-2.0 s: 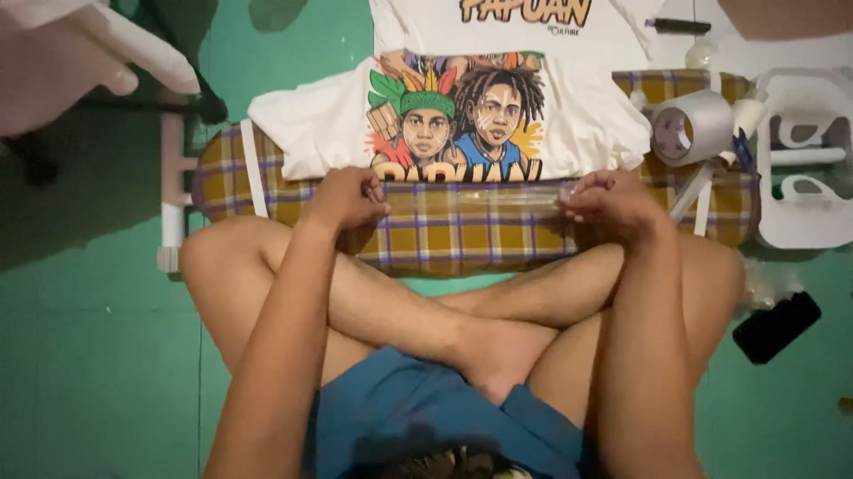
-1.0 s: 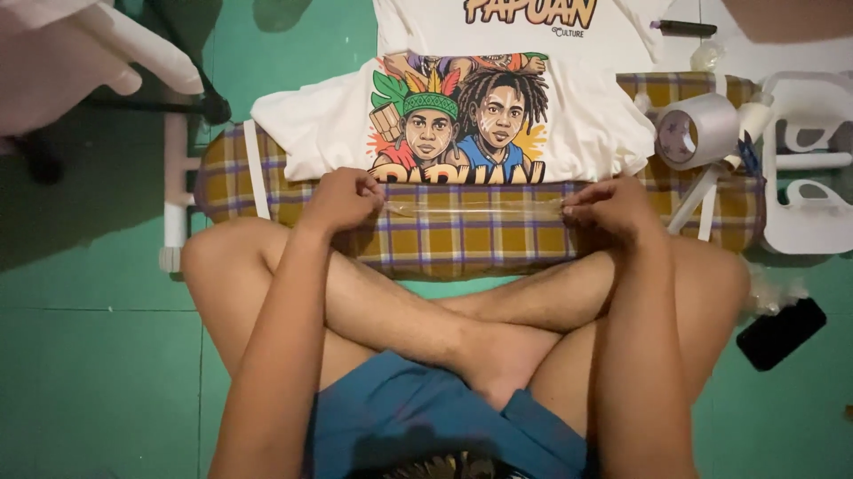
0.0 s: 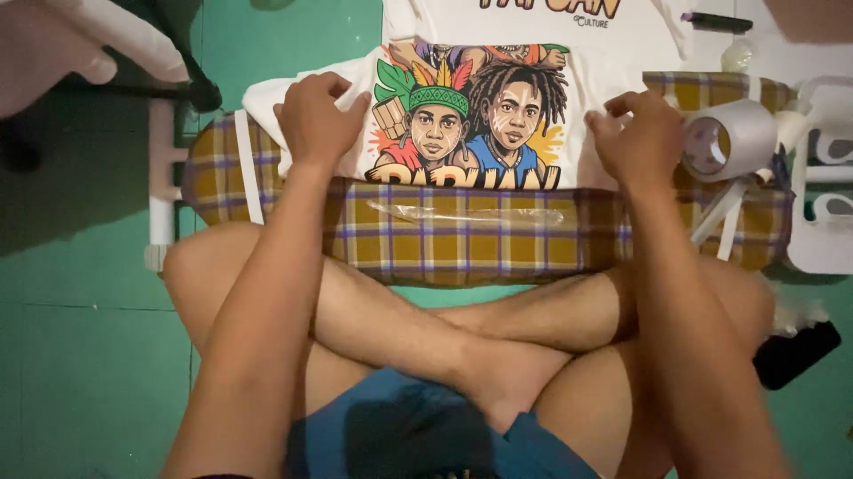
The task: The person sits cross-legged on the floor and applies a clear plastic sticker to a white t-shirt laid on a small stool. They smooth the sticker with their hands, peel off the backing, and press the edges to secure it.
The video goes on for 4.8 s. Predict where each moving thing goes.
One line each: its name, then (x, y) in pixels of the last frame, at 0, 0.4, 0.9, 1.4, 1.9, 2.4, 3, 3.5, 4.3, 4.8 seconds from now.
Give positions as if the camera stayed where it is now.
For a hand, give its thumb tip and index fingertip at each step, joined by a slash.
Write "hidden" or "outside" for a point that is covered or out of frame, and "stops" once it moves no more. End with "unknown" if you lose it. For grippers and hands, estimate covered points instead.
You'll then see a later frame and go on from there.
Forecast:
white t-shirt with Papuan portrait print: (467, 128) (475, 99) (473, 74) (470, 90) (473, 87) (476, 95) (471, 101) stops
left hand: (367, 92)/(352, 95) (357, 45)/(349, 58) (356, 18)/(350, 33) (415, 179)/(430, 121) (388, 150)/(407, 109) (343, 155)/(357, 109) (364, 98)/(360, 92) (389, 71)/(374, 74) (484, 154)/(484, 98) (443, 129)/(434, 71)
right hand: (590, 110)/(606, 112) (622, 63)/(625, 72) (620, 48)/(615, 59) (516, 175)/(516, 136) (573, 163)/(571, 108) (605, 184)/(587, 122) (581, 124)/(580, 111) (558, 88)/(571, 93) (482, 132)/(496, 82) (481, 134)/(498, 82)

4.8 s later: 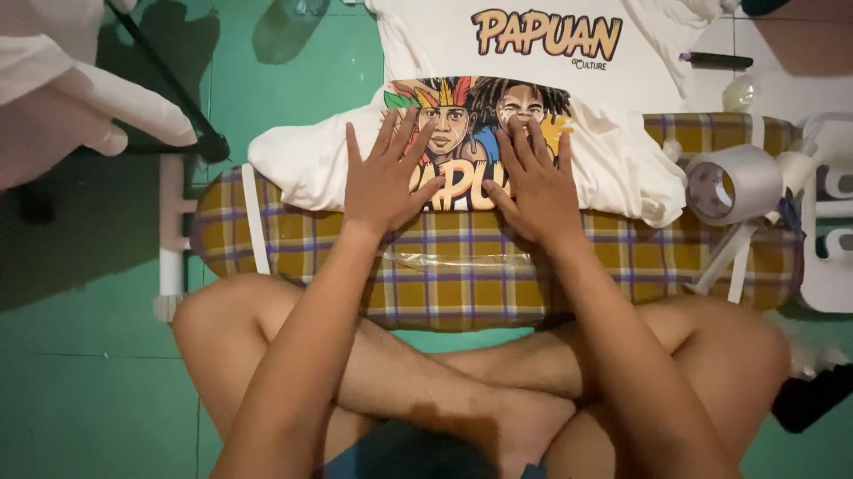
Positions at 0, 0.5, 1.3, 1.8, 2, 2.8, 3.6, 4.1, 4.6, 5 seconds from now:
clear tape strip: (467, 259) (467, 259) (488, 262) (485, 241) (491, 243) (464, 203) (448, 165) (470, 168) (476, 191) (469, 198)
left hand: (444, 181)/(434, 124) (422, 233)/(411, 213) (415, 272)/(409, 264) (406, 264)/(404, 250) (402, 263)/(396, 263) (361, 188)/(329, 191) (342, 129)/(317, 142) (366, 155)/(351, 173) (377, 202)/(363, 211) (383, 203)/(376, 194)
right hand: (482, 184)/(498, 132) (566, 242)/(563, 214) (559, 262)/(568, 264) (568, 239)/(581, 234) (576, 240)/(586, 234) (573, 207)/(588, 193) (548, 180)/(563, 163) (578, 156)/(586, 154) (565, 176)/(585, 156) (554, 185)/(570, 166)

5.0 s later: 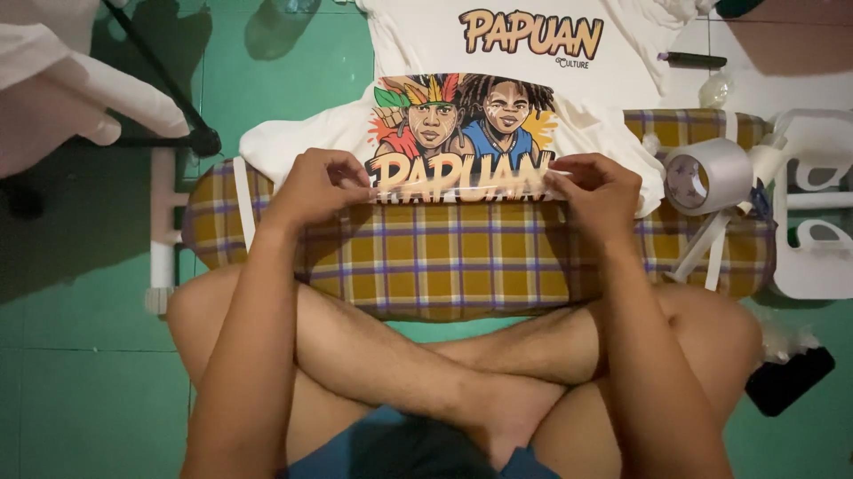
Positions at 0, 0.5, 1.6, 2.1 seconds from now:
left hand: (375, 196)/(368, 188) (378, 206)/(390, 198) (390, 183)/(382, 182) (391, 194)/(385, 177)

